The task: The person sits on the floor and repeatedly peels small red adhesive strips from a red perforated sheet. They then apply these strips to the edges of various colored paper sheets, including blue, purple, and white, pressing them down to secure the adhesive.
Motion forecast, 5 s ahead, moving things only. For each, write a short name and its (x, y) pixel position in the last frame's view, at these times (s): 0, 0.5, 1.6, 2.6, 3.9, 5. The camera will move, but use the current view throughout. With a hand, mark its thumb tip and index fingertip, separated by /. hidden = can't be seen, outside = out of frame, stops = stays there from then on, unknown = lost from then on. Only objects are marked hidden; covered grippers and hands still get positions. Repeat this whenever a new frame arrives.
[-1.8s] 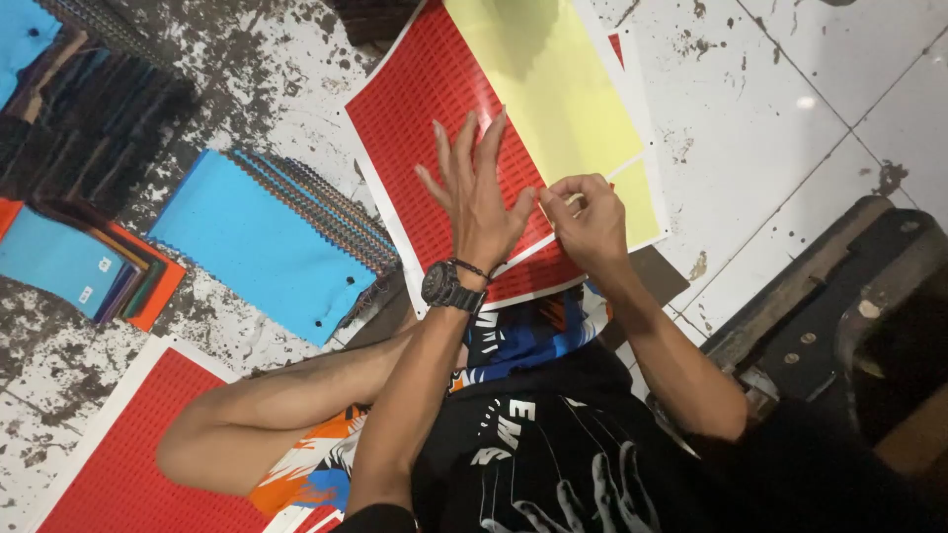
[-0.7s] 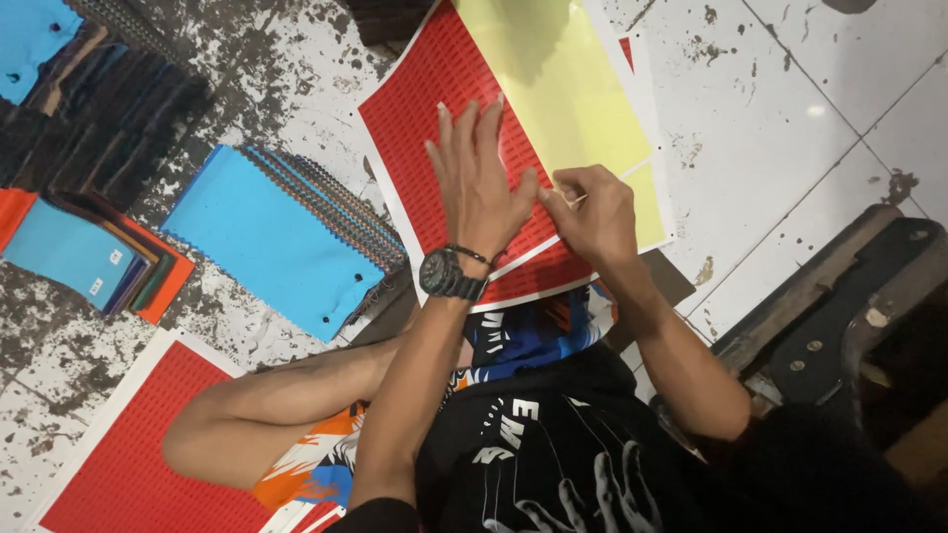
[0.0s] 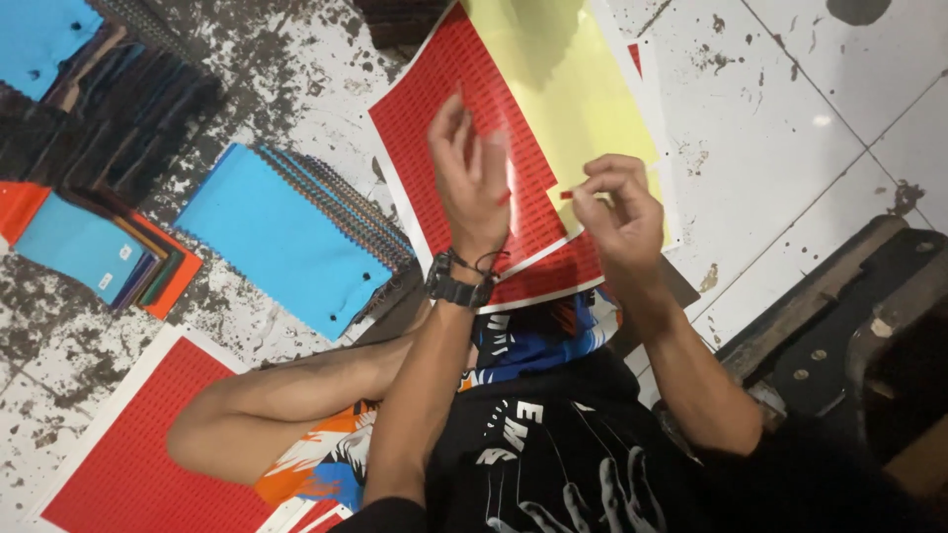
blue fabric swatch stack: (292, 238) (292, 238) (292, 238) (311, 239) (296, 251) (323, 227)
small red adhesive strip: (567, 194) hidden (216, 222) (205, 219) hidden hidden
small red adhesive strip: (504, 197) (422, 238) hidden hidden hidden hidden
small red adhesive strip: hidden (438, 266) hidden hidden (252, 302) hidden
left hand: (498, 134)/(461, 100) (393, 162)/(405, 119) (187, 290)/(175, 259) (209, 264)/(204, 219) (203, 264)/(146, 214) (203, 249)/(210, 231)
right hand: (577, 196)/(578, 202) (492, 181)/(510, 144) (226, 222)/(237, 215) (226, 192)/(198, 175) (226, 234)/(229, 232) (250, 181)/(228, 173)

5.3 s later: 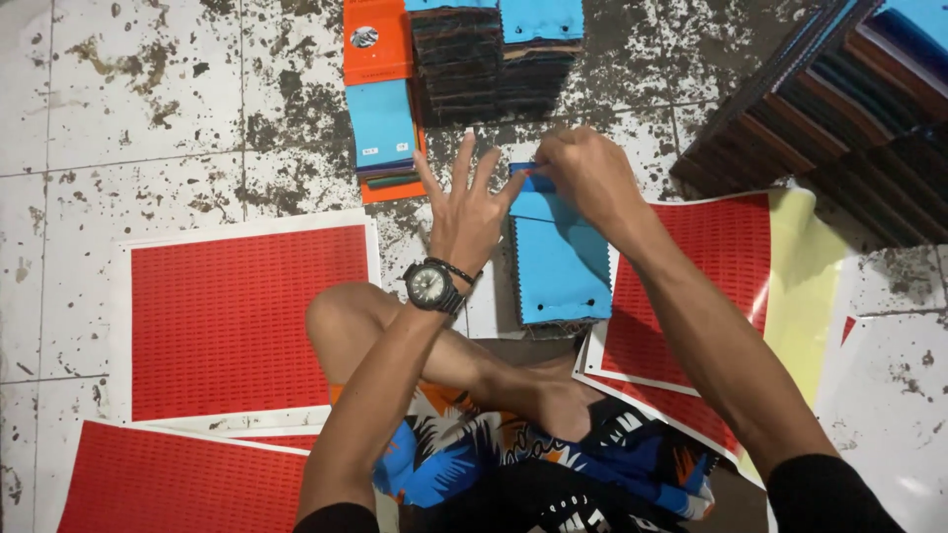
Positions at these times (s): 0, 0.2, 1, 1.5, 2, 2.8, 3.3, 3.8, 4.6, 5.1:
small red adhesive strip: hidden hidden hidden hidden hidden (492, 182) (524, 189) (524, 173) (522, 176) hidden
small red adhesive strip: hidden hidden hidden hidden hidden (472, 216) (489, 217) hidden hidden (517, 205)
small red adhesive strip: hidden hidden (492, 240) hidden hidden (471, 242) (487, 241) hidden hidden (515, 228)
left hand: (501, 190)/(515, 182) (485, 186)/(517, 162) (481, 186)/(488, 123) (482, 191)/(514, 179) (499, 183)/(510, 187) (480, 179)/(482, 139) (501, 191)/(509, 147) (480, 200)/(507, 182) (488, 195)/(508, 172) (529, 151)/(529, 136)
right hand: (546, 173)/(543, 167) (544, 164)/(549, 170) (535, 184)/(532, 187) (539, 185)/(537, 191) (548, 174)/(540, 146) (563, 215)/(558, 226) (540, 200)/(537, 199) (540, 177)/(542, 181) (550, 168)/(557, 176) (543, 209)/(534, 200)

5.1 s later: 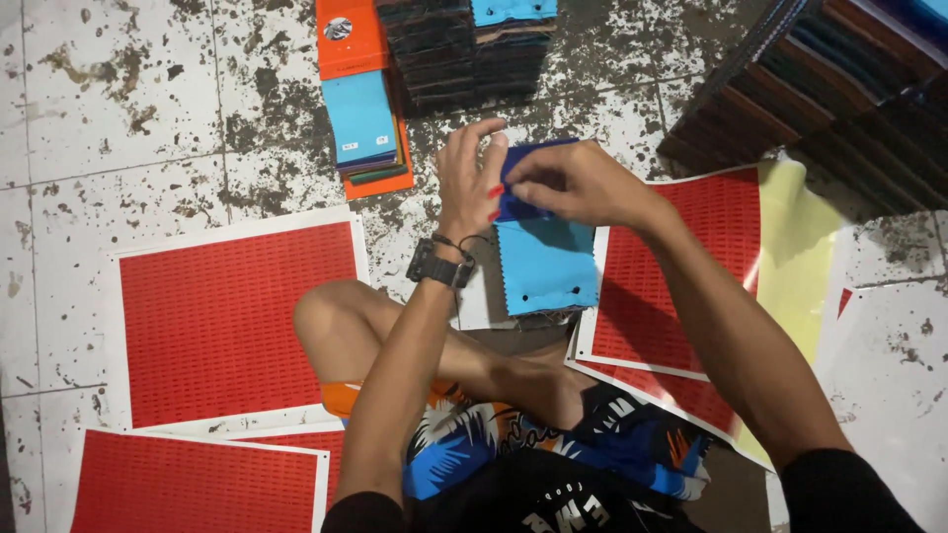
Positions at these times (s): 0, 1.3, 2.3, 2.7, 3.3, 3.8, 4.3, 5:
small red adhesive strip: (495, 191) (503, 162) hidden hidden hidden hidden hidden hidden
small red adhesive strip: (493, 215) hidden (495, 202) (504, 168) (503, 164) (501, 160) hidden hidden
left hand: (502, 135)/(503, 120) (479, 177)/(496, 163) (489, 128)/(503, 114) (457, 130)/(460, 118) (481, 185)/(496, 169) (475, 180)/(492, 159) (477, 186)/(472, 144) (470, 139)/(505, 151)
right hand: (519, 194)/(510, 186) (513, 173)/(519, 178) (509, 199)/(501, 193) (530, 172)/(524, 180) (512, 162)/(517, 170) (531, 152)/(536, 154) (517, 168)/(519, 158) (540, 166)/(527, 164)

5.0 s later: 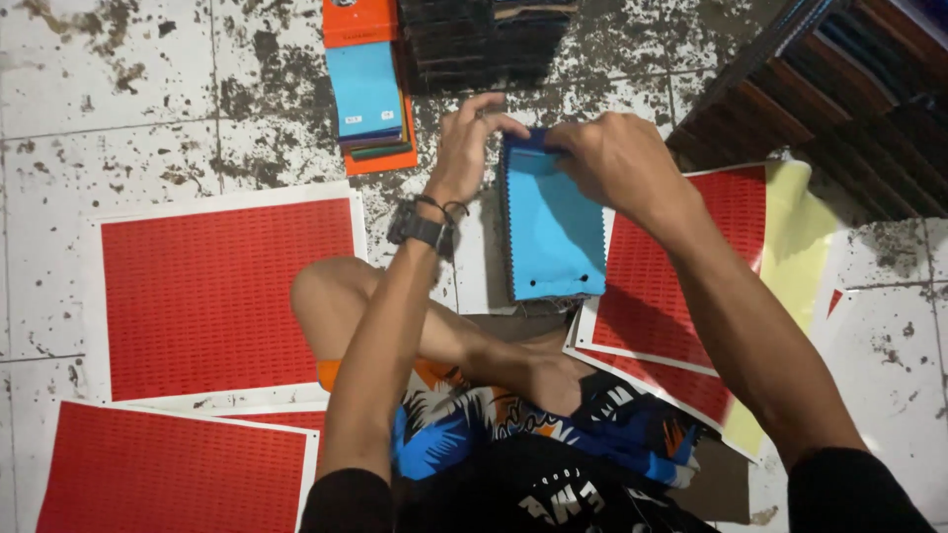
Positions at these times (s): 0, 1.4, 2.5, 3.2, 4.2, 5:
left hand: (490, 116)/(522, 132) (514, 172)/(487, 137) (510, 171)/(483, 139) (713, 324)/(742, 297) (697, 358)/(741, 336) (698, 359)/(745, 338)
right hand: (561, 148)/(548, 145) (583, 167)/(607, 117) (539, 339)/(533, 313) (748, 338)/(751, 322) (734, 344)/(748, 345) (733, 351)/(738, 352)

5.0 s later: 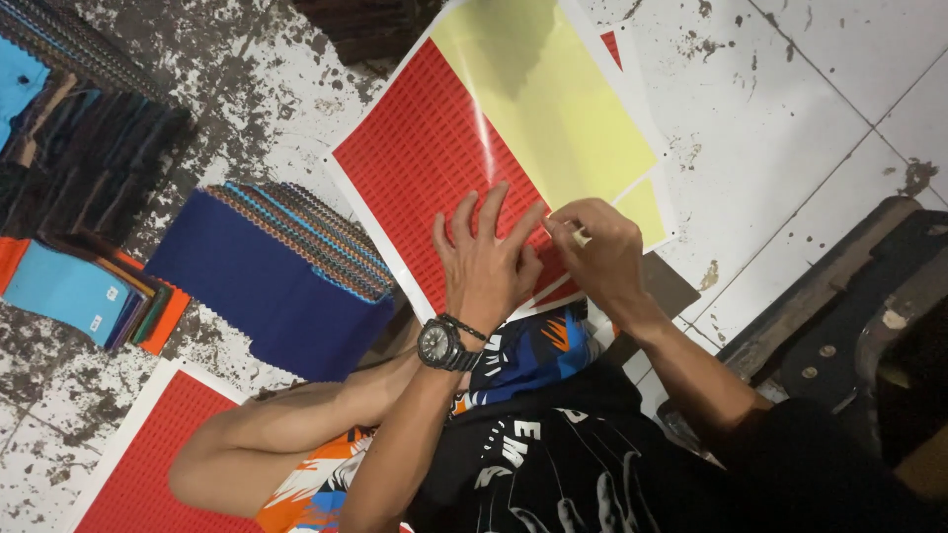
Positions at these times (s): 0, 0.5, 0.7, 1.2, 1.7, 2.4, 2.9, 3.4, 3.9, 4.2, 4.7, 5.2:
small red adhesive strip: hidden hidden hidden (535, 188) (535, 187) (529, 190) (586, 148) (522, 183) (512, 165) (505, 153) (494, 132) hidden
left hand: (526, 255)/(541, 207) (536, 215)/(527, 212) (534, 229)/(536, 177) (530, 218)/(523, 157) (546, 205)/(498, 153) (536, 199)/(494, 151) (513, 205)/(466, 144) (513, 190)/(440, 125) (512, 180)/(460, 104) (519, 183)/(461, 102) (531, 183)/(461, 115) (496, 163)/(451, 85)
right hand: (548, 220)/(552, 219) (550, 219)/(557, 198) (533, 218)/(547, 199) (541, 190)/(544, 188) (554, 222)/(546, 193) (537, 183)/(540, 187) (604, 144)/(594, 155) (529, 181)/(528, 178) (525, 185)/(533, 177) (525, 188)/(530, 184) (547, 191)/(541, 173) (507, 182)/(522, 181)

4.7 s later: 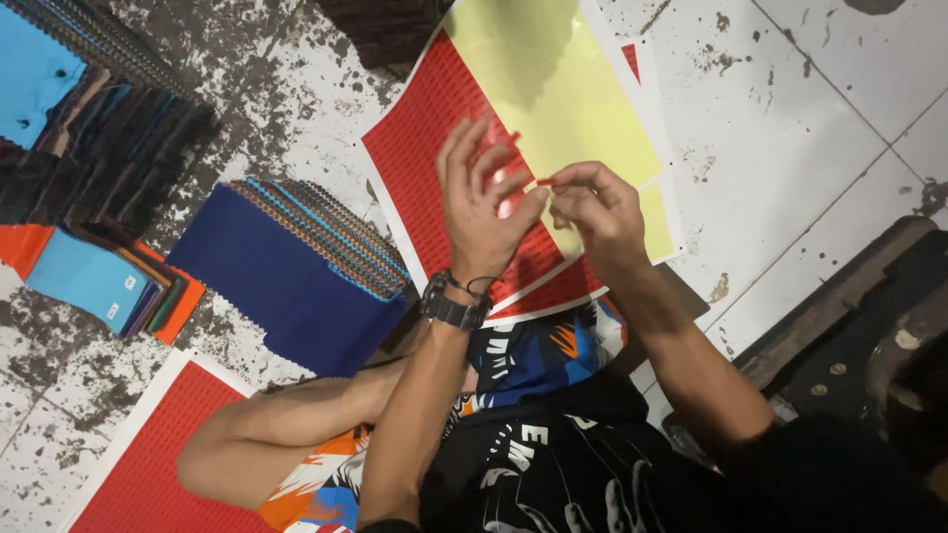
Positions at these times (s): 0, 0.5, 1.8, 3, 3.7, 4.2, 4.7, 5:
small red adhesive strip: (545, 181) hidden hidden hidden (195, 300) (200, 262) (208, 248) (205, 250)
small red adhesive strip: hidden hidden hidden (446, 193) (208, 389) (251, 341) hidden hidden
small red adhesive strip: hidden hidden hidden (456, 212) (225, 402) hidden hidden hidden
left hand: (548, 189)/(481, 121) (512, 168)/(472, 91) (502, 159)/(454, 95) (405, 117)/(417, 92) (106, 332)/(194, 302) (185, 307)/(175, 288) (197, 300)/(203, 274) (198, 291)/(210, 269)
right hand: (562, 197)/(556, 179) (523, 187)/(537, 188) (518, 179)/(532, 164) (513, 144)/(531, 111) (206, 297)/(212, 288) (206, 257)/(217, 250) (224, 238)/(229, 226) (249, 233)/(256, 218)

